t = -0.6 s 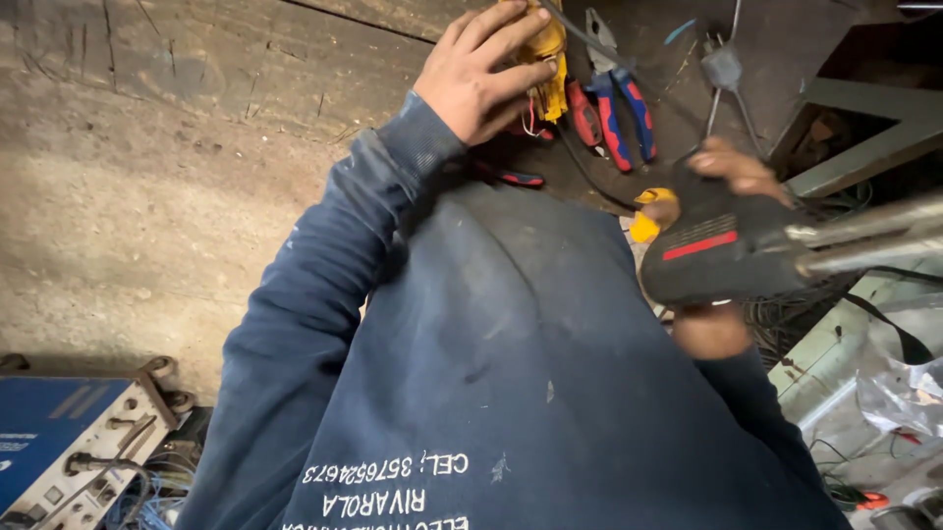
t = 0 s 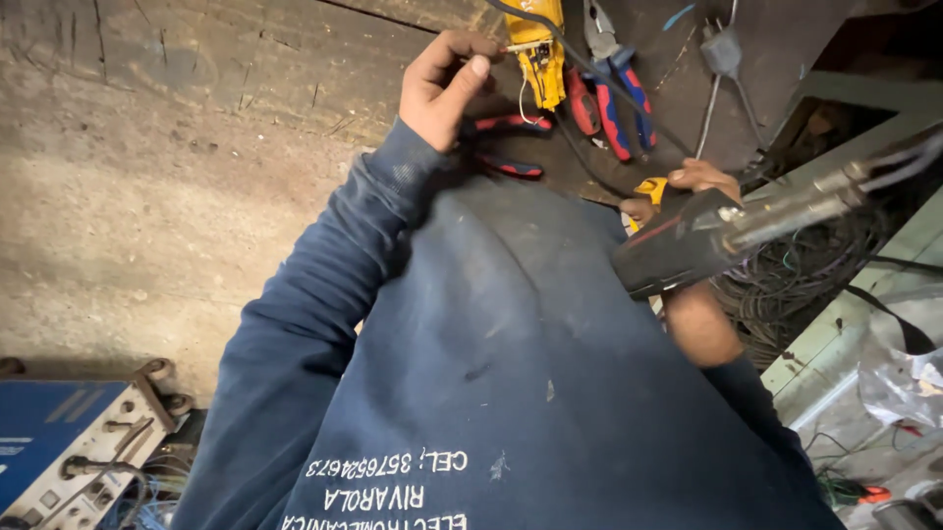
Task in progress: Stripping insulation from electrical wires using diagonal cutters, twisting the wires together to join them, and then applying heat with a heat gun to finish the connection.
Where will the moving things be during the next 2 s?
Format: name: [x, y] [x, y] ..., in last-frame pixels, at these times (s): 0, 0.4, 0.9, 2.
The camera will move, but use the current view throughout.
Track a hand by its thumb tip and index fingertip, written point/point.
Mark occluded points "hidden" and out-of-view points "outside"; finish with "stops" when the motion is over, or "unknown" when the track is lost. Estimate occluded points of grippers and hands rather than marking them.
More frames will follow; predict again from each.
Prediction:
black soldering gun: [693, 240] [719, 254] [677, 290] [621, 272]
yellow angle grinder: [536, 41] [536, 41] [496, 42] [372, 48]
left hand: [486, 68]/[491, 52] outside outside [339, 22]/[333, 16]
right hand: [620, 194]/[685, 185] [657, 196]/[745, 185] [620, 249]/[717, 213] [543, 226]/[624, 202]

